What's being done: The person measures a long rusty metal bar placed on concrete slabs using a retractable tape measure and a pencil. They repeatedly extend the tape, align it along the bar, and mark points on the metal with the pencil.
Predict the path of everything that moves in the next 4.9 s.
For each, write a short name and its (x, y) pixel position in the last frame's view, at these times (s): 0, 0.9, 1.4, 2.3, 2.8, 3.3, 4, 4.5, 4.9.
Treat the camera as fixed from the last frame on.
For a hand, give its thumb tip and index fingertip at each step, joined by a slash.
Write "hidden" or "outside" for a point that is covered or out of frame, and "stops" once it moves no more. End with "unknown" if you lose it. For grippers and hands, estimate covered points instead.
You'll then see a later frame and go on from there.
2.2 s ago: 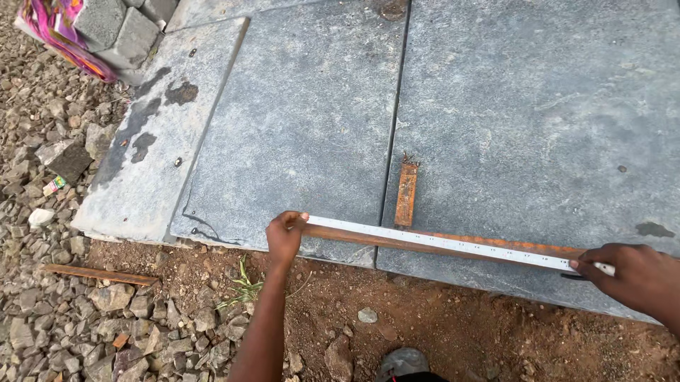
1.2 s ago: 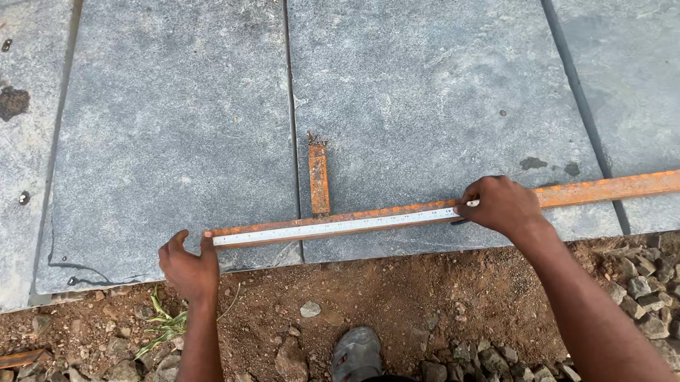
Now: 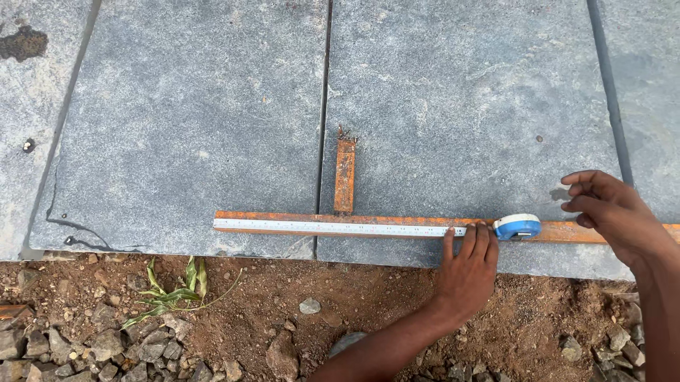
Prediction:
blue and white tape measure: (517, 226) (577, 230) (558, 232) (541, 231) (545, 231) (530, 231) stops
short pencil: (575, 189) (505, 207) (489, 219) (469, 226) (475, 177) (607, 216) hidden hidden hidden
left hand: (488, 258)/(488, 230) (547, 279)/(535, 244) (538, 278)/(541, 243) (516, 271)/(510, 254) (512, 267)/(517, 234) (505, 258)/(502, 235) (504, 259)/(502, 239) (510, 255)/(504, 241) (513, 255)/(508, 242)
right hand: (565, 200)/(561, 188) (500, 217)/(495, 198) (485, 226)/(485, 218) (480, 230)/(472, 227) (477, 179)/(477, 175) (597, 225)/(603, 218) (526, 251)/(541, 219) (523, 250)/(541, 227) (526, 211)/(543, 225)

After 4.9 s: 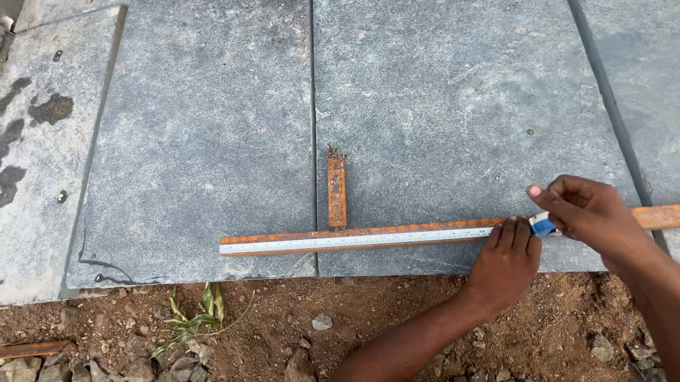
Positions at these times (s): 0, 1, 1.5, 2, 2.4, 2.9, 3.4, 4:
blue and white tape measure: (544, 224) (578, 223) (584, 224) (582, 225) (585, 224) (587, 226) (587, 226) (582, 229)
short pencil: hidden (368, 216) (379, 223) (373, 226) (378, 227) (373, 227) (325, 224) (312, 230)
left hand: (526, 251)/(520, 238) (547, 243)/(544, 235) (554, 242)/(549, 236) (552, 243)/(547, 235) (556, 243)/(548, 236) (560, 244)/(553, 237) (570, 239)/(565, 227) (575, 239)/(569, 228)
right hand: (532, 204)/(553, 217) (366, 232)/(362, 216) (375, 233)/(376, 223) (377, 234)/(376, 227) (376, 236)/(380, 229) (370, 234)/(373, 225) (319, 234)/(326, 231) (311, 237)/(313, 231)

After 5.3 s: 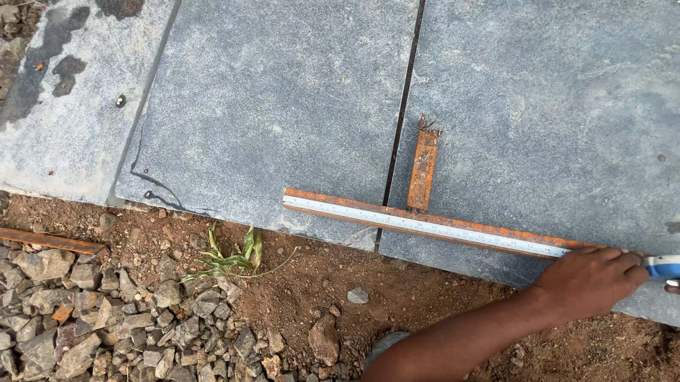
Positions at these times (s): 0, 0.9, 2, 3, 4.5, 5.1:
blue and white tape measure: (664, 267) (669, 271) (568, 266) (515, 251) (492, 245) (489, 250)
short pencil: hidden hidden hidden hidden (466, 205) (454, 221)
left hand: (626, 279)/(638, 266) (564, 273)/(567, 255) (449, 245)/(462, 235) (469, 239)/(475, 250) (469, 236)/(474, 250) (465, 238)/(469, 249)
right hand: (626, 281)/(617, 276) (654, 301)/(679, 259) (558, 284)/(566, 263) (508, 269)/(525, 245) (469, 218)/(458, 205) (455, 229)/(452, 224)

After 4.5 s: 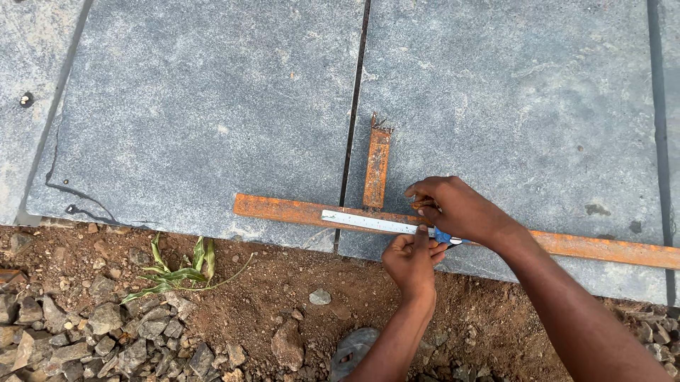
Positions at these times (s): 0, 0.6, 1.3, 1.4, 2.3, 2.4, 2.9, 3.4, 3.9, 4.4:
blue and white tape measure: (443, 235) (441, 240) (443, 230) (443, 229) (464, 228) (485, 234) (530, 231) (528, 233) (523, 235) (523, 236)
short pencil: (419, 198) (408, 214) hidden hidden hidden hidden hidden hidden hidden hidden
left hand: (423, 227)/(428, 241) (419, 230)/(423, 241) (420, 227)/(423, 240) (417, 227)/(422, 237) (430, 229)/(434, 240) (450, 235)/(455, 245) (492, 230)/(497, 241) (497, 235)/(503, 243) (493, 236)/(498, 245) (490, 238)/(497, 246)
right hand: (421, 211)/(411, 199) (410, 222)/(406, 218) (418, 212)/(415, 211) (417, 177)/(415, 177) (461, 248)/(472, 204) (479, 253)/(489, 227) (525, 248)/(540, 219) (528, 250)/(538, 223) (518, 249)/(532, 227) (525, 248)/(538, 210)

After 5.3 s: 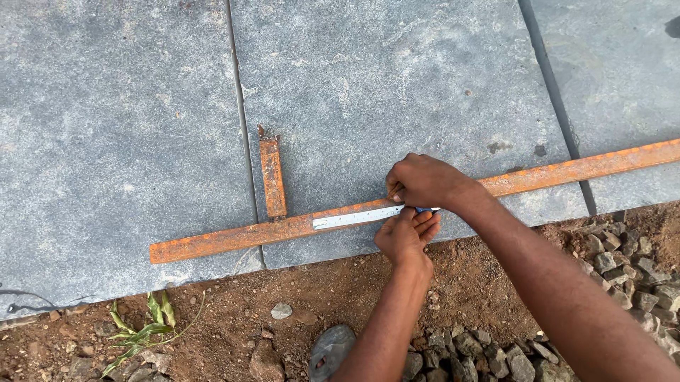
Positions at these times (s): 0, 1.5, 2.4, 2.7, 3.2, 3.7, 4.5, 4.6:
blue and white tape measure: (427, 209) (393, 183) (509, 170) (500, 175) (485, 194) (487, 189) (480, 192) (483, 181)
short pencil: (398, 192) (663, 202) (601, 233) (605, 237) hidden hidden hidden (460, 135)
left hand: (410, 203)/(417, 210) (377, 192)/(381, 192) (481, 180)/(490, 186) (475, 186)/(483, 192) (473, 182)/(478, 196) (476, 180)/(486, 191) (468, 190)/(475, 195) (466, 190)/(476, 193)
right hand: (402, 197)/(399, 196) (671, 207)/(663, 204) (608, 234)/(607, 231) (613, 244)/(608, 238) (462, 172)/(459, 170) (469, 179)/(469, 179) (468, 164)/(459, 159) (472, 139)/(462, 133)

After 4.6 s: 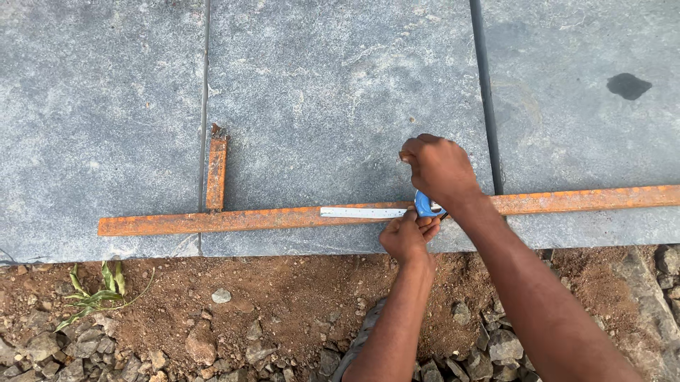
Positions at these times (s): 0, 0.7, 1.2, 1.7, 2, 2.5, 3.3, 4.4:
blue and white tape measure: (429, 204) (466, 221) (428, 259) (431, 223) (445, 217) (415, 207) (483, 200) (496, 197)
short pencil: (405, 158) (544, 264) (523, 265) (531, 192) (568, 201) (547, 188) (551, 166) (479, 174)
left hand: (413, 210)/(420, 214) (437, 223)/(444, 230) (418, 229)/(423, 231) (406, 196)/(414, 199) (415, 194)/(422, 203) (387, 189)/(394, 195) (456, 202)/(462, 201) (469, 200)/(478, 207)
right hand: (415, 164)/(406, 157) (557, 268)/(546, 258) (534, 268)/(524, 261) (534, 193)/(528, 185) (576, 199)/(570, 195) (551, 196)/(549, 189) (554, 169)/(551, 164) (484, 179)/(470, 173)

